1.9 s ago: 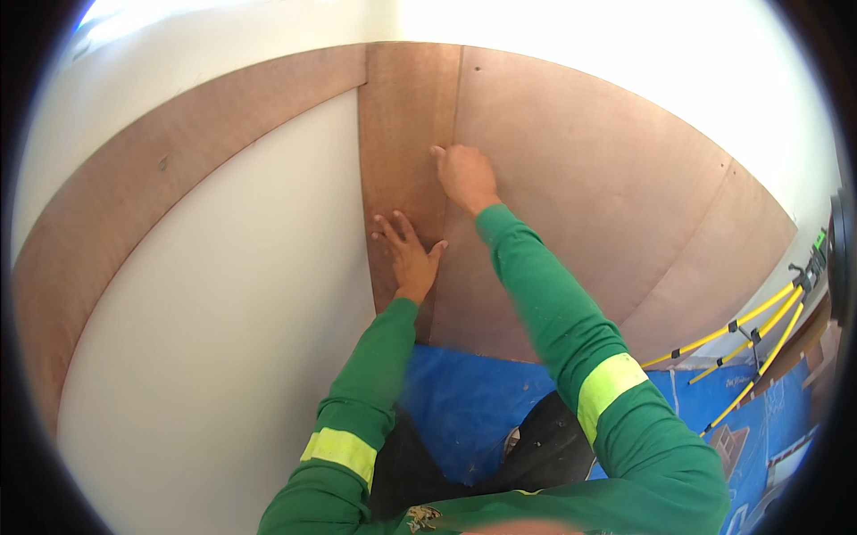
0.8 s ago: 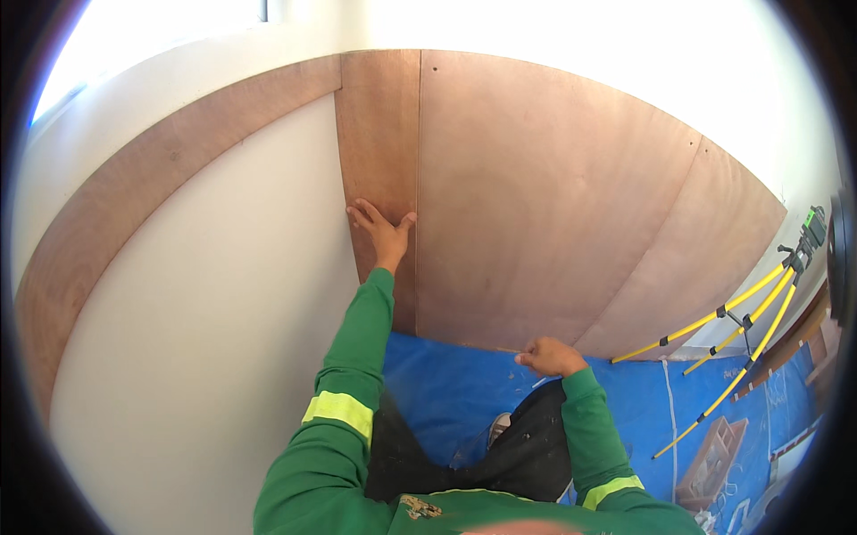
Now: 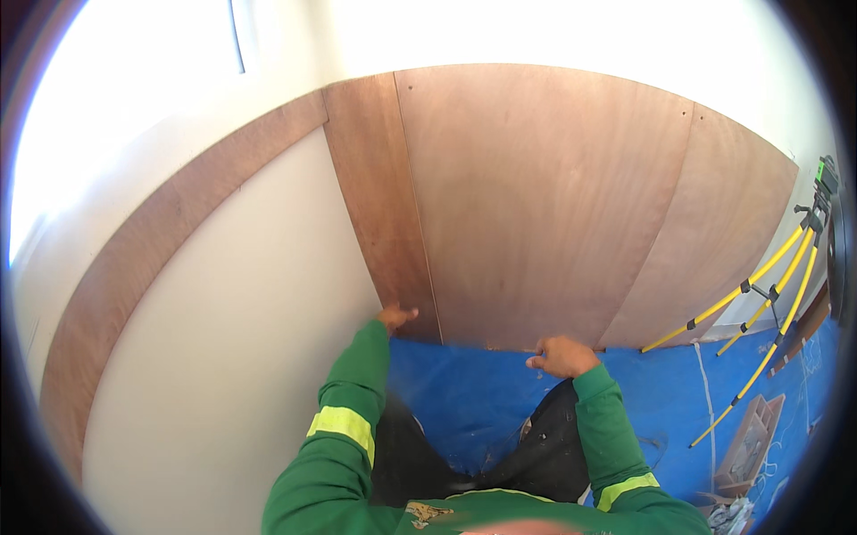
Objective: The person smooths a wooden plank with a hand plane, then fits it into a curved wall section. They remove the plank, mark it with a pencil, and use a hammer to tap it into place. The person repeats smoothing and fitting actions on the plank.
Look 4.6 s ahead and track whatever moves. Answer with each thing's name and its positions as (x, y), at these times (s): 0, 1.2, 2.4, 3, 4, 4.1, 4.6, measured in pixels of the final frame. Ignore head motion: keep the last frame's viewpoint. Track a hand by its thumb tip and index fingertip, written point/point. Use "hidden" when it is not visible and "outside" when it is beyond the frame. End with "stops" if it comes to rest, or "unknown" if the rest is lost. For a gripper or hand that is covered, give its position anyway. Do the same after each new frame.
narrow notched plywood plank: (384, 214) (388, 208) (398, 241) (410, 294) (398, 311) (398, 311) (403, 306)
left hand: (420, 311)/(395, 302) (408, 320)/(397, 321) (401, 342)/(399, 329) (421, 341)/(411, 329) (400, 347)/(394, 350) (394, 346)/(393, 351) (397, 324)/(404, 337)
right hand: (531, 362)/(542, 356) (532, 361)/(544, 356) (471, 382)/(481, 368) (503, 372)/(512, 359) (512, 383)/(518, 363) (514, 379)/(520, 360) (516, 375)/(523, 362)

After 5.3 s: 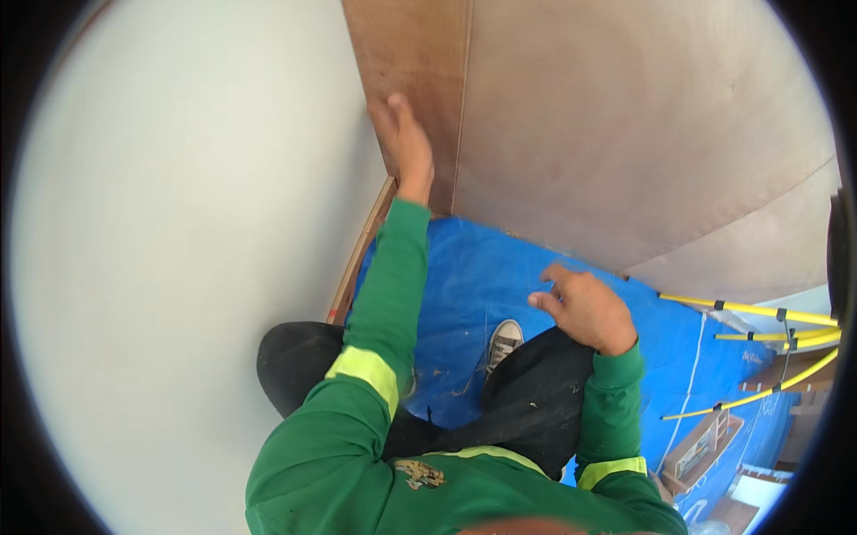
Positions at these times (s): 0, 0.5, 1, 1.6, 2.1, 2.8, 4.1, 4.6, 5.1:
narrow notched plywood plank: (426, 80) (426, 80) (413, 39) (416, 34) (385, 40) (438, 115) (639, 355) (644, 402) (639, 419)
left hand: (398, 105)/(375, 115) outside unknown
right hand: (535, 299)/(549, 283) (527, 276)/(539, 259) (514, 287)/(530, 272) (535, 288)/(549, 280) (516, 251)/(538, 220) outside (664, 461)/(661, 445) (638, 462)/(623, 441) outside

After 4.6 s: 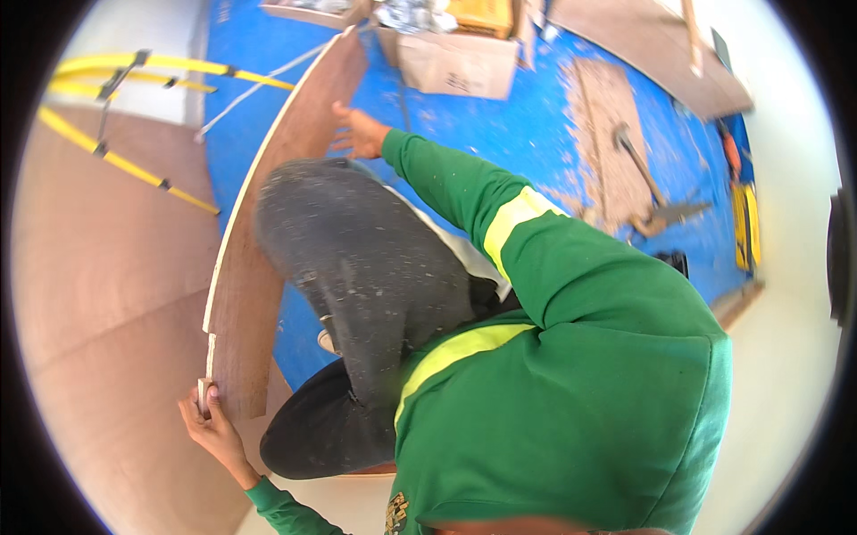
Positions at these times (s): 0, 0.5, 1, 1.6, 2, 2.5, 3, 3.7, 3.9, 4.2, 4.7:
narrow notched plywood plank: (254, 221) (315, 120) (317, 109) (305, 193) (314, 185) (324, 184) (320, 165) (314, 185) (312, 224) (320, 176) (320, 176)
wooden-handled chisel: hidden hidden (606, 259) (599, 189) (513, 63) (216, 184) (226, 153) (236, 186) (255, 216) (218, 225) (170, 238)
left hand: (213, 389)/(208, 388) (251, 334)/(240, 334) (267, 288)/(255, 283) (285, 291)/(278, 292) (297, 288)/(288, 282) (304, 282)/(295, 279) (304, 283)/(292, 280) (302, 283)/(291, 281) (297, 282)/(283, 282) (229, 239)/(204, 219) (186, 234)/(182, 220)
right hand: (333, 106)/(337, 126) (593, 224)/(597, 226) (607, 250)/(613, 249) (595, 190)/(593, 187) (509, 39)/(490, 41) (221, 208)/(229, 178) (221, 174)/(223, 156) (258, 196)/(243, 178) (278, 209)/(273, 199) (245, 214)/(240, 206) (615, 128)/(621, 116)

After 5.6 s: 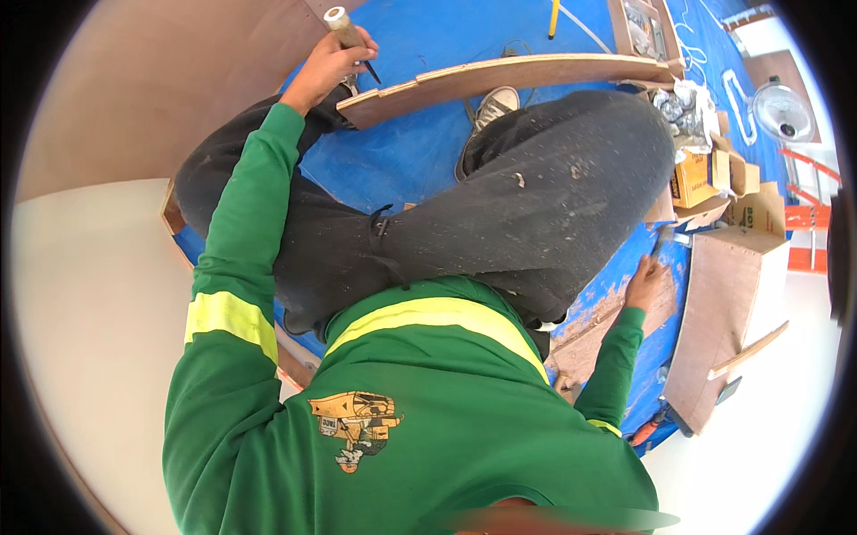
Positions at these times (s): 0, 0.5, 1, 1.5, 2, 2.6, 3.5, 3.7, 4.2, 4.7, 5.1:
wooden-handled chisel: (352, 43) (362, 37) (355, 45) (366, 48) (364, 47) (366, 45) (363, 52) (366, 60) (361, 45) stops
claw hammer: (657, 254) (619, 188) (430, 9) (431, 30) (437, 33) (435, 30) (383, 28) (383, 39) hidden hidden hidden
left hand: (372, 48)/(371, 40) (384, 45)/(373, 37) (380, 24)/(371, 42) (390, 29)/(380, 49) (389, 31)/(379, 48) (392, 33)/(382, 51) (387, 46)/(382, 62) (392, 49)/(386, 63) (387, 32)/(374, 51) stops
right hand: (648, 257)/(649, 262) outside outside outside/(444, 1) outside/(439, 2) outside (393, 43)/(410, 36) (396, 53)/(414, 47) (413, 24)/(431, 20) stops

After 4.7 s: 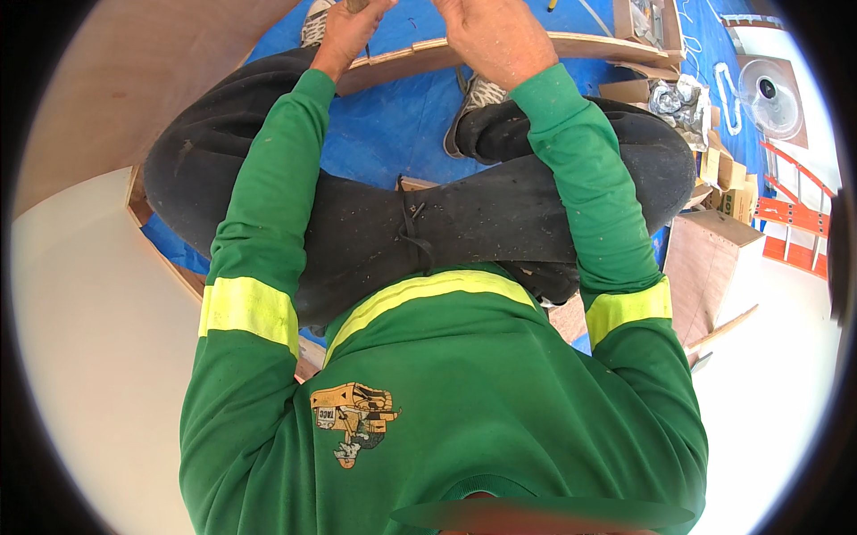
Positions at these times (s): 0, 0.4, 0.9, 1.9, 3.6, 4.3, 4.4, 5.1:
claw hammer: hidden hidden hidden outside outside outside outside (401, 5)
left hand: outside/(374, 16) outside/(374, 16) (397, 1)/(376, 18) outside/(381, 14) (397, 3)/(382, 23) (395, 5)/(381, 23) (395, 7)/(380, 25) (399, 15)/(382, 32)
right hand: outside outside outside (425, 6)/(443, 3) outside outside outside (413, 21)/(431, 15)

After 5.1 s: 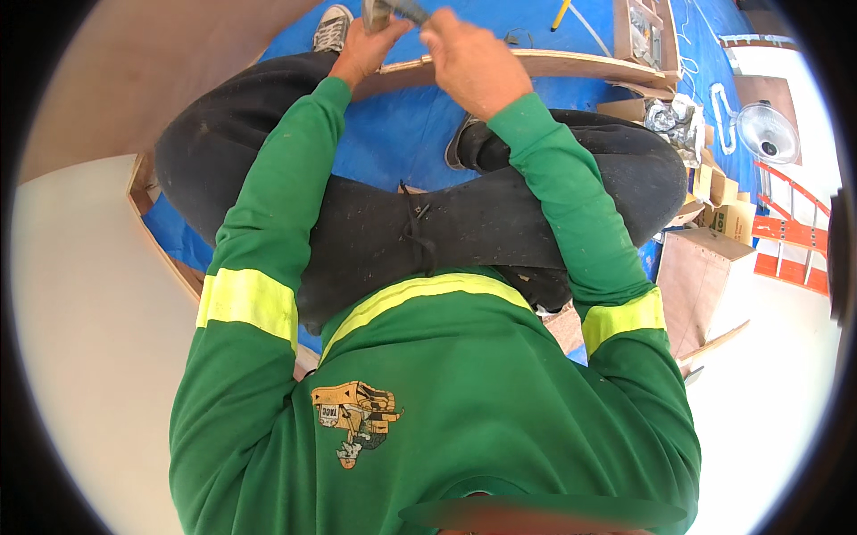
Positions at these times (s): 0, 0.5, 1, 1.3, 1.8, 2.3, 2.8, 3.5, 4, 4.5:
wooden-handled chisel: (376, 29) (380, 17) (380, 59) (379, 61) (380, 61) (380, 61) (379, 28) (375, 32) (369, 27) (365, 31)
claw hammer: (418, 16) (461, 17) hidden hidden hidden hidden hidden hidden (368, 16) (420, 29)
left hand: (413, 27)/(395, 42) (407, 10)/(394, 27) (408, 17)/(392, 33) (409, 15)/(392, 32) (410, 18)/(392, 35) (409, 16)/(392, 32) (407, 20)/(394, 36) (407, 45)/(399, 40) (392, 31)/(385, 45) (399, 36)/(390, 46)
right hand: (428, 32)/(445, 28) (451, 16)/(462, 15) (454, 8)/(464, 7) (454, 5)/(466, 5) (456, 2)/(468, 3) outside (450, 8)/(460, 5) (444, 35)/(456, 32) (426, 42)/(445, 37) (423, 49)/(440, 43)

